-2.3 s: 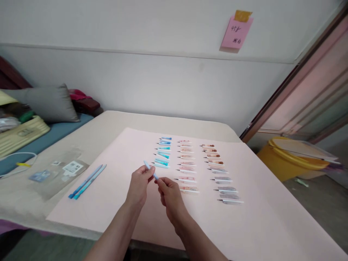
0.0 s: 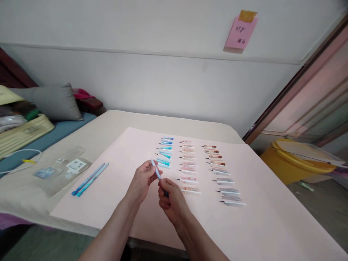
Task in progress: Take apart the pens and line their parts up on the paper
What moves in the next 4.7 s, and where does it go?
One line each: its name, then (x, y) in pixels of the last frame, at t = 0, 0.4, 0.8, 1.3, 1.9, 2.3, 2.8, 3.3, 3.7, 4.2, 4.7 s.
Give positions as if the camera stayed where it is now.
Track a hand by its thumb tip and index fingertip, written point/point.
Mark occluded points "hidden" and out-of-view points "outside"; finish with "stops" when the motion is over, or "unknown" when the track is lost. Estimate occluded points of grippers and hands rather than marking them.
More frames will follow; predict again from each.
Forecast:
blue gradient pen: (158, 175) (157, 178) (158, 177) (158, 177) (158, 177) (158, 177) (159, 176) (161, 180) (159, 179) (148, 171) (151, 171)
left hand: (156, 166)/(157, 164) (157, 167)/(155, 163) (157, 167)/(156, 164) (158, 168)/(157, 165) (158, 169)/(155, 163) (157, 168)/(156, 166) (159, 171)/(160, 167) (162, 172)/(161, 168) (158, 169)/(157, 166) (145, 164)/(144, 159) (150, 165)/(151, 159)
right hand: (161, 178)/(161, 185) (161, 178)/(159, 187) (161, 178)/(159, 187) (161, 177)/(159, 186) (161, 178)/(160, 185) (161, 177)/(159, 185) (163, 176)/(160, 184) (167, 174)/(161, 183) (170, 173)/(165, 182) (160, 186)/(160, 177) (155, 192)/(155, 181)

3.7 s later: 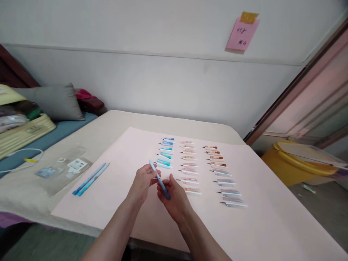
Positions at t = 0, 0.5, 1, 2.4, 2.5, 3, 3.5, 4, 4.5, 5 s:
blue gradient pen: (160, 179) (149, 171) (152, 172) (95, 181) stops
left hand: (159, 169)/(158, 166) (146, 164)/(145, 159) (151, 165)/(152, 160) (105, 174)/(104, 172) (104, 173)/(103, 173) (101, 173)/(101, 174) (118, 165)/(117, 168) (161, 174)/(164, 166) (159, 172)/(162, 169) (151, 175)/(156, 174)
right hand: (171, 174)/(166, 182) (161, 186)/(161, 177) (156, 192)/(156, 181) (161, 190)/(158, 185) (162, 189)/(159, 184) (162, 189)/(159, 186) (158, 191)/(154, 191) (163, 194)/(158, 195) (177, 183)/(174, 183) (180, 175)/(174, 172)

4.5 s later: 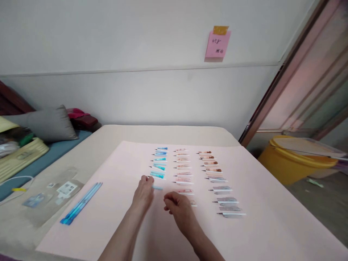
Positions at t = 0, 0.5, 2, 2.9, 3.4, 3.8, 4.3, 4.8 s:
pale blue pen barrel: (156, 188) (149, 189) (133, 181) (146, 184) (145, 188) (130, 180) (124, 178) (126, 177)
white pen refill: (157, 177) (157, 177) (145, 190) (155, 193) (156, 195) (145, 183) (140, 180) (143, 182)
teal pen end piece: (158, 175) (158, 175) (158, 175) (158, 175) (158, 175) (158, 175) (154, 176) (150, 191)
left hand: (151, 188)/(154, 184) (143, 192)/(147, 190) (132, 178)/(129, 177) (149, 181)/(150, 184) (150, 186)/(148, 186) (133, 179)/(130, 179) (128, 177)/(125, 177) (131, 175)/(128, 176)
right hand: (167, 200)/(163, 200) (171, 189)/(166, 186) (155, 199)/(152, 203) (155, 195)/(151, 197) (152, 195)/(155, 200) (164, 186)/(161, 184) (156, 180)/(156, 179) (154, 195)/(152, 197)

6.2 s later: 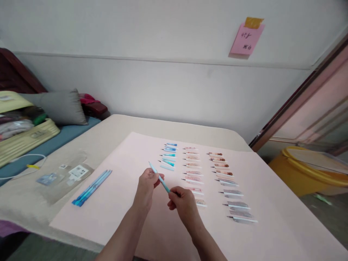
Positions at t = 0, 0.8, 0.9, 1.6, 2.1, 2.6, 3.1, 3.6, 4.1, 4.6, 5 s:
pale blue pen barrel: (155, 172) (156, 174) (156, 174) (157, 175) (157, 174) (159, 174) (157, 172) (150, 170) (130, 171) (111, 174) (110, 174)
teal pen end piece: (165, 186) (165, 189) (165, 189) (165, 189) (165, 189) (168, 198) (165, 196) (158, 192) (108, 194) (86, 204) (85, 205)
left hand: (159, 172)/(159, 174) (162, 173)/(160, 178) (161, 174)/(160, 179) (161, 174)/(161, 175) (162, 174)/(161, 172) (162, 175)/(161, 170) (158, 173)/(159, 168) (152, 169)/(151, 164) (128, 174)/(132, 170) (109, 178)/(110, 176) (107, 178)/(107, 178)
right hand: (171, 194)/(169, 195) (167, 192)/(164, 195) (167, 193)/(165, 198) (167, 193)/(165, 199) (167, 193)/(166, 200) (166, 191)/(164, 196) (169, 187)/(163, 194) (163, 202)/(161, 197) (164, 200)/(163, 198) (167, 199)/(164, 197) (168, 199)/(165, 197)

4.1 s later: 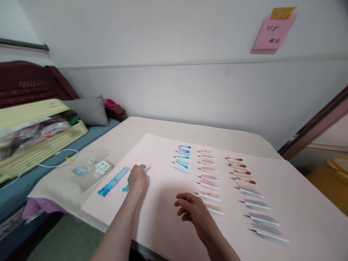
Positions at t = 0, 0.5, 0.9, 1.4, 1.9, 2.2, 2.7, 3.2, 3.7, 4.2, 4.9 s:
pale blue pen barrel: (146, 169) (130, 170) (129, 170) (128, 169) (128, 169) (126, 170) (123, 173) stops
teal pen end piece: (127, 188) (109, 194) (108, 195) (107, 194) (109, 192) (111, 189) stops
pale blue pen barrel: (181, 169) (181, 169) (181, 169) (181, 169) (181, 169) (181, 169) (181, 169) (178, 168) (179, 166) (160, 178) (157, 175)
left hand: (144, 172)/(147, 169) (127, 173)/(128, 172) (126, 174)/(126, 173) (125, 172)/(125, 172) (128, 170)/(126, 172) (140, 168)/(138, 168) (166, 176)/(165, 176) (164, 174)/(163, 173) (165, 174)/(163, 174) (166, 175)/(164, 172) (159, 170)/(158, 170)
right hand: (179, 200)/(177, 198) (181, 198)/(179, 197) (182, 199)/(180, 197) (182, 200)/(180, 198) (181, 201)/(178, 199) (183, 201)/(180, 200) (186, 193)/(181, 193) (186, 171)/(185, 171) (186, 171)/(185, 171) (177, 176)/(177, 181) (184, 174)/(183, 176)

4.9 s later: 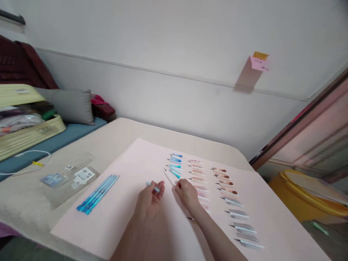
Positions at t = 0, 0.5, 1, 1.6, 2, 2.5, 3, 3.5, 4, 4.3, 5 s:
pale blue pen barrel: (153, 187) (154, 184) (159, 185) (164, 188) (162, 187) (164, 187) (158, 185) (154, 182) (161, 184) (167, 186) (171, 188)
white pen refill: (170, 179) (169, 204) (171, 203) (172, 198) (173, 198) (173, 196) (169, 193) (166, 190) (171, 193) hidden hidden
teal pen end piece: (175, 174) (175, 174) (175, 174) (175, 174) (175, 174) (175, 174) (175, 173) (173, 174) (179, 202) (176, 201) (176, 203)
left hand: (156, 181)/(154, 182) (156, 179)/(154, 179) (162, 180)/(162, 180) (168, 184)/(168, 185) (167, 185)/(166, 185) (170, 185)/(169, 186) (163, 183)/(162, 183) (160, 180)/(159, 180) (165, 182)/(164, 183) (172, 185)/(171, 185) (177, 188)/(176, 190)
right hand: (180, 186)/(178, 188) (184, 219)/(183, 222) (185, 215)/(183, 219) (178, 201)/(179, 205) (180, 202)/(181, 206) (178, 197)/(179, 204) (183, 178)/(181, 178) (176, 179)/(175, 182) (187, 208)/(183, 209) (186, 209)/(183, 210) (184, 212)/(182, 217)

